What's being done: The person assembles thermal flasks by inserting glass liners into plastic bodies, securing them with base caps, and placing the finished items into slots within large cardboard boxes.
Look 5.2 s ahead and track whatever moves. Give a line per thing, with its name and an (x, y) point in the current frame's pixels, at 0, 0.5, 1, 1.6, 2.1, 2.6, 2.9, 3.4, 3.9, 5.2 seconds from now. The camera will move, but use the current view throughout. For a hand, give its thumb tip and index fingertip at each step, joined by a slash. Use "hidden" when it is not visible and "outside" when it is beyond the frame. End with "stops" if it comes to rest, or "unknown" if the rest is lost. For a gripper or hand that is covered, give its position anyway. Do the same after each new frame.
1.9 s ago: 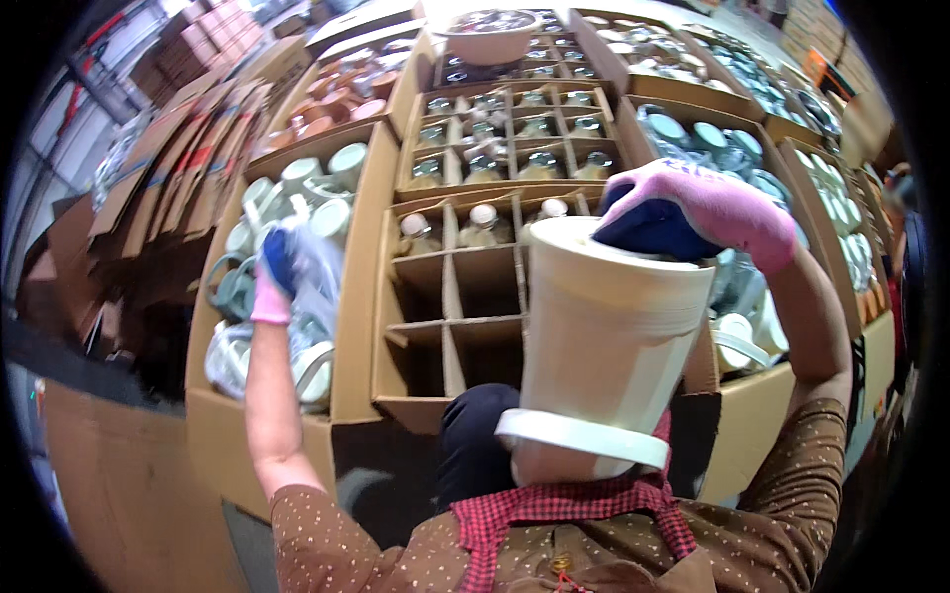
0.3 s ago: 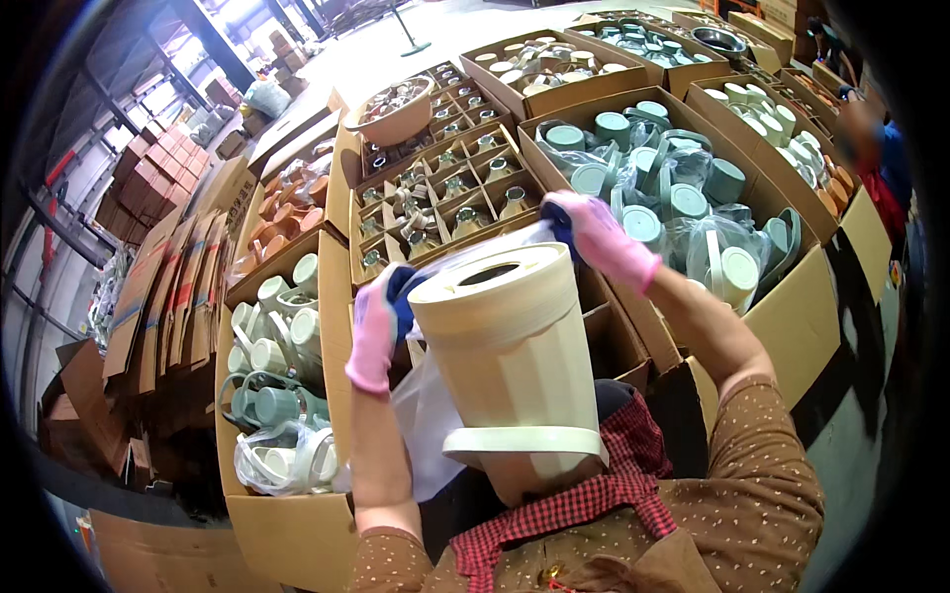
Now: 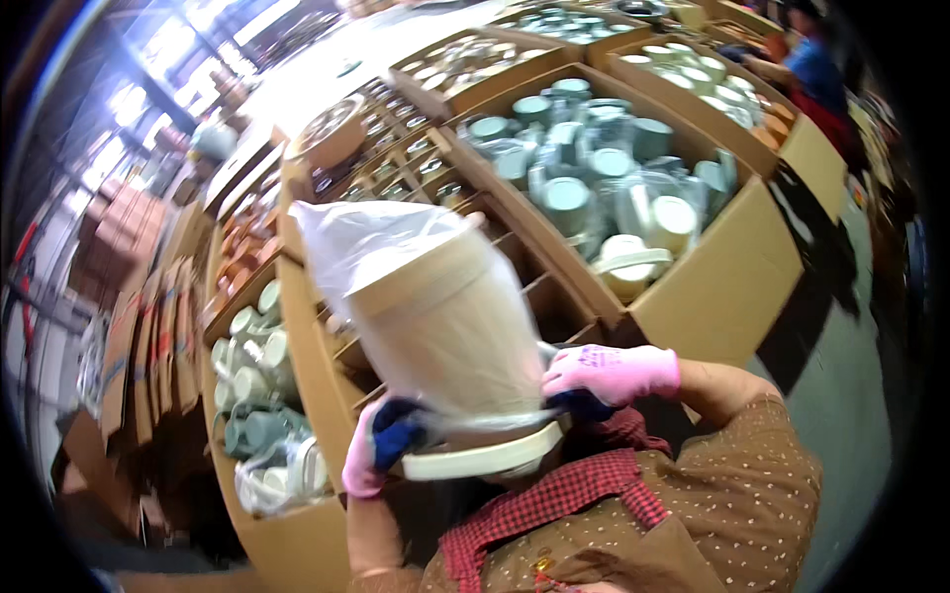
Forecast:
cream plastic flask: (453, 348) (497, 397) (592, 340) (863, 247) (851, 229) (827, 158) (751, 140) (688, 185) (707, 189) (707, 189)
clear plastic bag: (401, 274) (454, 323) (498, 430) (843, 224) (835, 210) (816, 147) (734, 143) (673, 187) hidden hidden
green plastic flask body: (712, 184) (712, 184) (712, 184) (712, 184) (709, 194) (644, 106) (598, 128) (594, 136) (506, 243) (475, 368)
clear plastic bag: hidden hidden hidden hidden hidden (706, 112) (654, 111) (633, 110) (577, 186) (416, 254)
left hand: (420, 419)/(424, 412) (441, 404)/(448, 403) (413, 378)/(417, 375) (653, 102)/(666, 98) (712, 177)/(709, 176) (538, 88)/(546, 73) (499, 161)/(492, 135) (510, 186)/(500, 174) (359, 432)/(359, 419) (320, 300)/(319, 279)
right hand: (563, 419)/(539, 406) (503, 515)/(504, 504) (797, 186)/(735, 152) unknown

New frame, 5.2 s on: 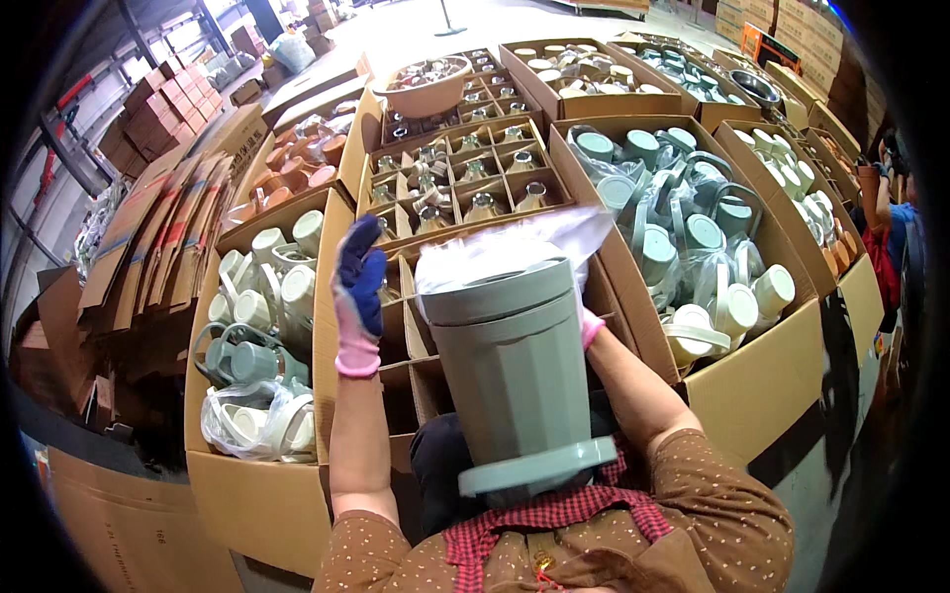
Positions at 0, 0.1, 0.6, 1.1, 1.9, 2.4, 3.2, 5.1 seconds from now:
clear plastic bag: (512, 249) (437, 367) (435, 378) (433, 388) stops
green round base cap: (497, 289) (499, 290) (479, 298) (501, 284) (520, 248) (503, 274) (631, 232) (472, 142)
silvered glass liner: hidden (377, 286) (377, 286) (387, 290) (395, 294) (374, 288) (553, 143) hidden
left hand: (383, 257)/(389, 233) (414, 294)/(425, 283) (406, 235)/(473, 227) (348, 288)/(425, 222) (388, 271)/(375, 266) (366, 260)/(359, 257) (434, 149)/(436, 116) (442, 196)/(372, 129)
right hand: (515, 266)/(491, 270) (504, 285)/(486, 289) (516, 278)/(502, 257) (538, 255)/(522, 231) (556, 251)/(551, 230) (519, 263)/(521, 257) (610, 156)/(597, 154) (548, 169)/(523, 191)

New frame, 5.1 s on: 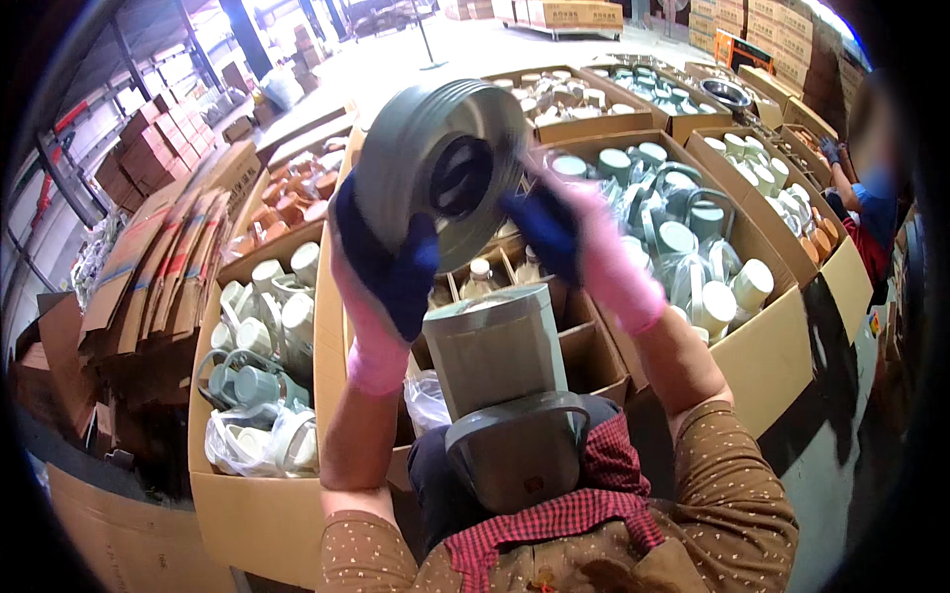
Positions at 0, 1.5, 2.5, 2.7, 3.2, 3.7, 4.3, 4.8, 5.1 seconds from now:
green plastic flask body: (505, 385) (504, 393) (507, 398) (524, 408) (520, 403) (517, 405) (523, 404) (530, 377) (523, 373)
clear plastic bag: (426, 400) (426, 400) (426, 400) hidden hidden hidden hidden (456, 383) (422, 325)
green round base cap: (442, 170) (489, 290) (498, 298) (534, 300) (524, 301) (523, 298) (533, 301) (528, 282) (531, 278)
left hand: (420, 214)/(365, 164) (462, 272)/(461, 260) (440, 280)/(461, 281) (489, 312)/(487, 296) (544, 293)/(525, 271) (546, 281)/(537, 245) (545, 288)/(528, 269) (442, 374)/(409, 348) (359, 306)/(346, 282)
right hand: (505, 188)/(488, 208) (593, 203)/(537, 244) (591, 215)/(531, 271) (558, 217)/(509, 248) (575, 227)/(518, 245) (576, 219)/(525, 256) (587, 226)/(529, 269) (520, 254)/(510, 269) (511, 270)/(500, 263)

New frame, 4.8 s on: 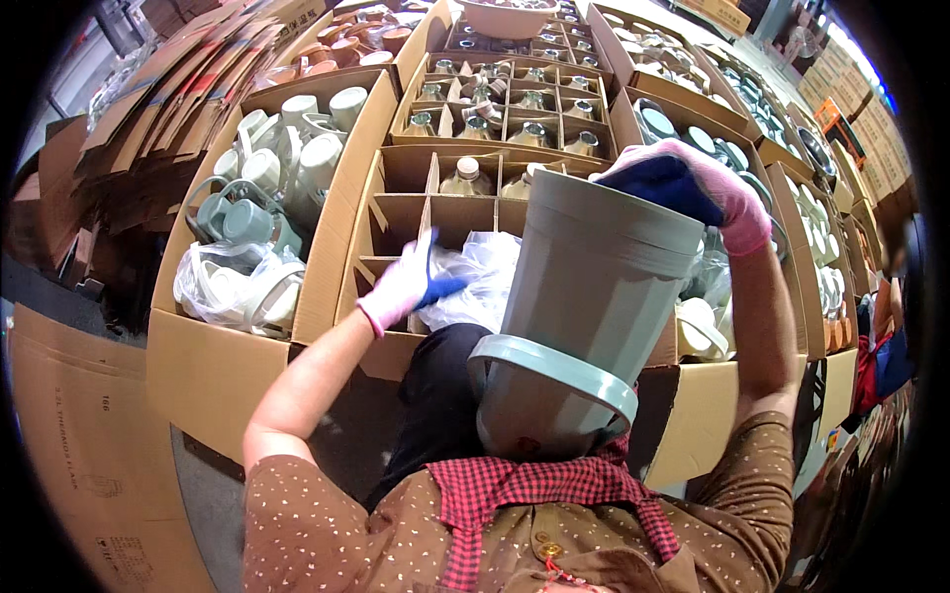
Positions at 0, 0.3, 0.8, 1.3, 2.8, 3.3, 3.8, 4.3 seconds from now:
green plastic flask body: (586, 311) (578, 303) (581, 304) (568, 296) (543, 362) (192, 173) (254, 205) (286, 220)
clear plastic bag: (475, 282) (465, 205) (483, 193) (570, 149) (434, 354) (111, 219) (256, 221) (273, 242)
green round base cap: (616, 208) (621, 205) (613, 216) (580, 204) hidden hidden hidden hidden
left hand: (464, 267)/(436, 226) (401, 161)/(395, 130) (456, 146)/(460, 134) (495, 156)/(484, 126) (429, 290)/(430, 278) (214, 215)/(179, 157) (263, 239)/(269, 225) (261, 257)/(273, 253)
right hand: (635, 174)/(611, 184) (614, 186)/(603, 173) (587, 169)/(595, 165) (664, 190)/(659, 170) (811, 431)/(770, 388) outside (210, 154)/(218, 162) (362, 217)/(353, 194)

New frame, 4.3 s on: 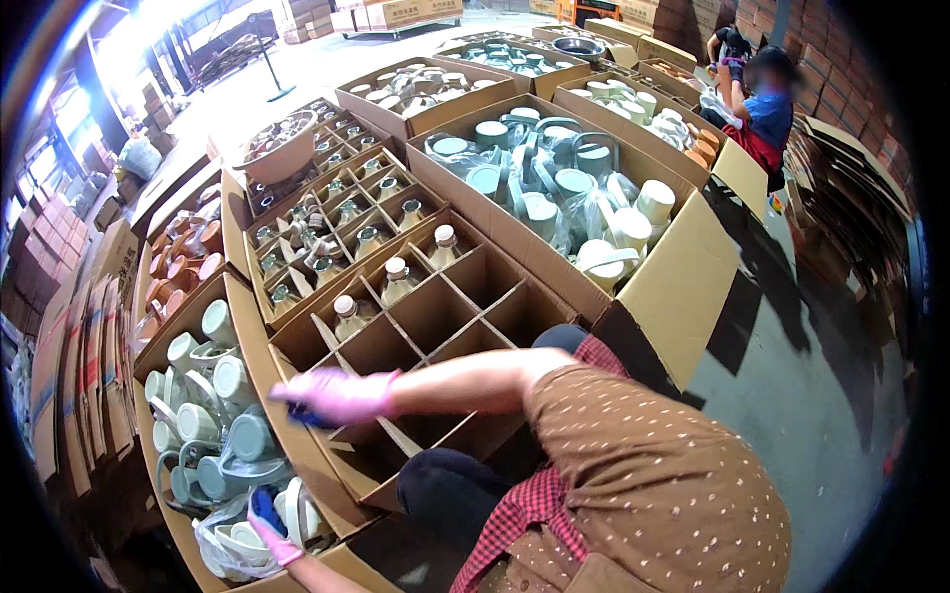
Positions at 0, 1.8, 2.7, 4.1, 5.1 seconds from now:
green plastic flask body: (540, 218) (493, 393) (500, 358) (483, 354) (483, 354)
clear plastic bag: (552, 242) (420, 433) (417, 441) (401, 454) (401, 454)
green round base cap: hidden (451, 310) (444, 271) (425, 241) (446, 262)
silvered glass liner: (350, 317) (350, 317) (350, 317) hidden (295, 246)
left hand: (253, 494)/(258, 484) (334, 308)/(336, 299) (404, 413)/(408, 408) (342, 235)/(362, 234) (203, 249)/(210, 266)
right hand: (304, 406)/(283, 394) (661, 441)/(638, 488) (454, 243)/(443, 253) (469, 227)/(454, 196) (430, 275)/(414, 270)

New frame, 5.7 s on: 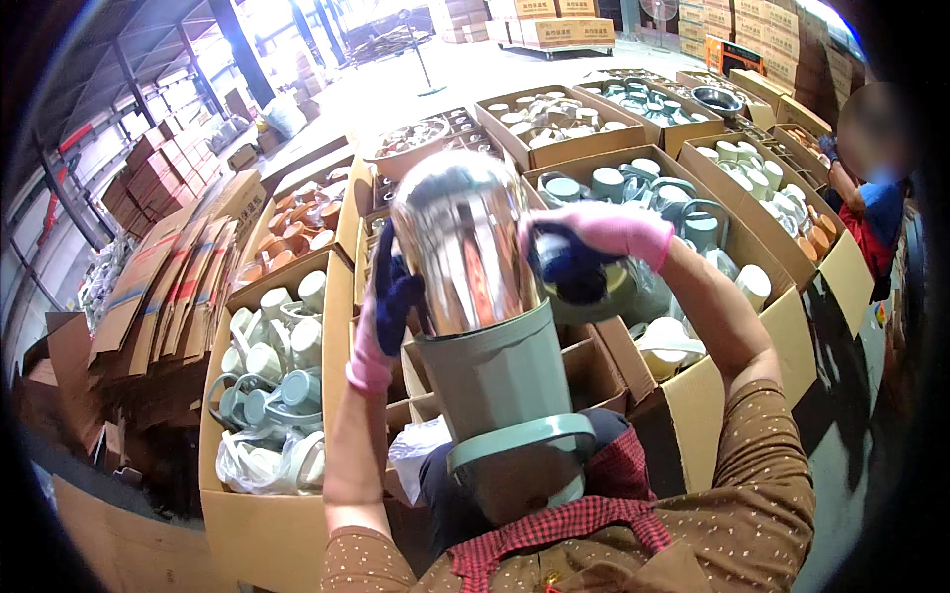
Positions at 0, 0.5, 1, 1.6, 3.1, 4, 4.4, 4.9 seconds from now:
green plastic flask body: (502, 408) (491, 421) (500, 395) (500, 410) (505, 367) (519, 427) (515, 424) (510, 400)
green round base cap: (586, 285) (583, 350) (559, 247) (426, 213) (493, 307) (506, 349) (496, 339) (484, 321)
silvered glass liner: (468, 249) (479, 334) (511, 319) hidden hidden hidden hidden hidden
left hand: (407, 263)/(400, 230) (473, 314)/(487, 300) (497, 322)/(501, 309) (417, 267)/(394, 216) (443, 300)/(467, 293) (463, 358)/(465, 332) (462, 337)/(466, 315) (368, 273)/(421, 260)
right hand: (530, 228)/(510, 245) (563, 329)/(516, 298) (570, 224)/(576, 188) (465, 276)/(452, 189) (521, 296)/(504, 273) (543, 320)/(519, 312) (510, 319)/(494, 298) (520, 297)/(504, 273)

